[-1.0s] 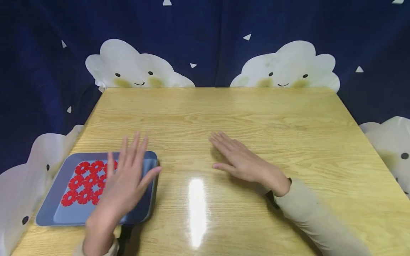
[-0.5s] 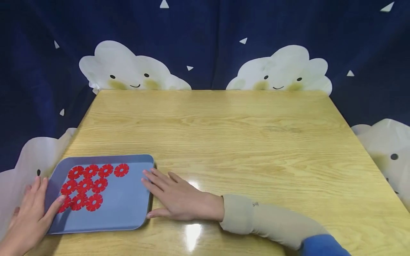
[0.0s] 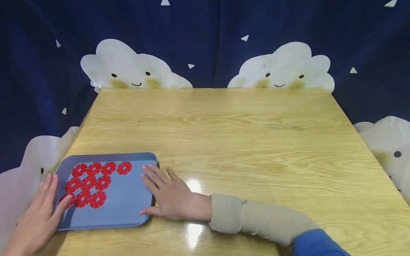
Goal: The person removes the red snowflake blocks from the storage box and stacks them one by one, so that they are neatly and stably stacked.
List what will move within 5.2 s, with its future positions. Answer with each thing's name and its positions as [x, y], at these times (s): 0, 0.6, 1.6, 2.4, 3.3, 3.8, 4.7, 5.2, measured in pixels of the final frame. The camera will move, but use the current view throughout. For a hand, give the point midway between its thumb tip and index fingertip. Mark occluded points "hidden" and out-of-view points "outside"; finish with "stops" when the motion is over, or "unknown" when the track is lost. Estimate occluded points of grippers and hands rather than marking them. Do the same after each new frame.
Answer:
blue plastic tray: [101, 190] [124, 179] [177, 155] [212, 139] [221, 133] stops
red snowflake block: [124, 168] [143, 160] [187, 141] [216, 126] [225, 121] stops
red snowflake block: [98, 199] [119, 189] [170, 164] [203, 148] [213, 142] stops
red snowflake block: [103, 183] [123, 173] [172, 151] [203, 136] [213, 131] stops
red snowflake block: [109, 168] [128, 160] [174, 140] [203, 126] [213, 121] stops
red snowflake block: [83, 198] [104, 188] [156, 163] [190, 147] [201, 141] stops
red snowflake block: [88, 183] [109, 174] [159, 151] [191, 136] [201, 130] stops
left hand: [66, 186] [90, 177] [150, 156] [184, 143] [192, 137] unknown
right hand: [143, 192] [165, 181] [214, 158] [243, 138] [252, 132] [235, 123] [229, 121] [228, 122]

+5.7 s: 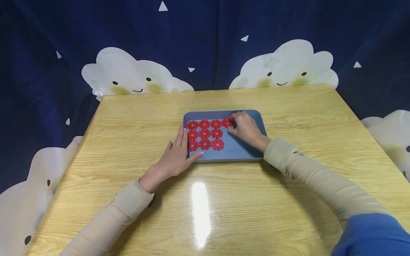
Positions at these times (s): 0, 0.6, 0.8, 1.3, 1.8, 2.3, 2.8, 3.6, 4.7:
red snowflake block: [227, 123] [249, 119] [271, 119] [287, 136] stops
red snowflake block: [218, 145] [218, 145] [218, 145] [218, 145] [218, 145] [218, 145] [218, 145] [217, 145] [276, 127]
right hand: [230, 124] [253, 119] [275, 122] [291, 136] [290, 137] [258, 130] [221, 143] [220, 144] [281, 127]

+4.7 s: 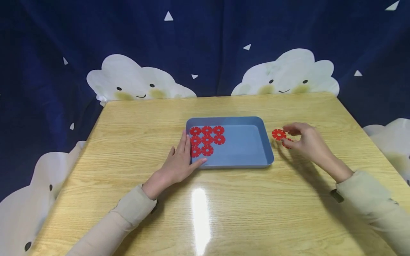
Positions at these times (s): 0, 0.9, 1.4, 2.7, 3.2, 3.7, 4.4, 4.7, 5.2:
red snowflake block: [279, 134] [288, 143] hidden [288, 143] stops
red snowflake block: [219, 139] [219, 139] [219, 139] [219, 140] [220, 139] [220, 140] [220, 142] [229, 136] [278, 131]
right hand: [283, 135] [293, 143] [272, 133] [223, 140] [224, 140] [223, 140] [224, 141] [234, 137] [283, 133]

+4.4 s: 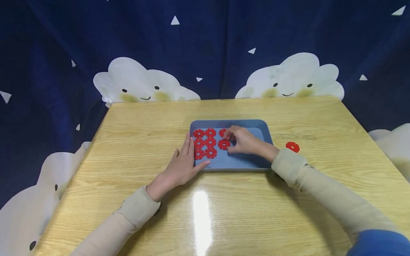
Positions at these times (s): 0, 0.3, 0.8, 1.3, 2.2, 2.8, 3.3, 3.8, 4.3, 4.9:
red snowflake block: [224, 144] [233, 139] [283, 134] [293, 145] [293, 146] [293, 146] [293, 146] [293, 146] [293, 146] hidden
red snowflake block: [224, 133] [224, 133] [224, 133] [224, 133] [224, 133] [224, 133] [225, 133] [225, 134] [228, 134] [255, 129]
right hand: [227, 144] [238, 139] [287, 136] [298, 147] [270, 134] [232, 134] [228, 133] [229, 133] [232, 133] [260, 127]

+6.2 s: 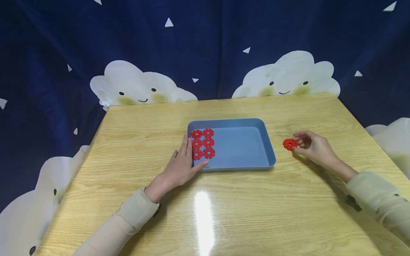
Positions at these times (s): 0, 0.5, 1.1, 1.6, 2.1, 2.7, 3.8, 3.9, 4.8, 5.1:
red snowflake block: [209, 153] [209, 153] [209, 153] [209, 153] [209, 152] [210, 152] [258, 135] [266, 135] [290, 143] [290, 144]
right hand: [295, 142] [295, 140] [248, 139] [215, 149] [211, 153] [213, 152] [264, 135] [271, 135] [296, 143] [296, 142]

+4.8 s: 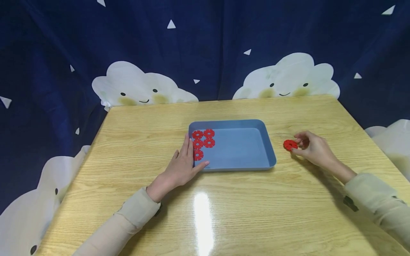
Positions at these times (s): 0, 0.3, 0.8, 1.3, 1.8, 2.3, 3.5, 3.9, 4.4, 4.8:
red snowflake block: [209, 143] [209, 143] [209, 143] [209, 143] [209, 143] [209, 143] [235, 135] [270, 135] [290, 142] [290, 144]
right hand: [296, 144] [296, 143] [292, 141] [249, 138] [212, 149] [211, 143] [240, 135] [274, 135] [295, 142] [295, 144]

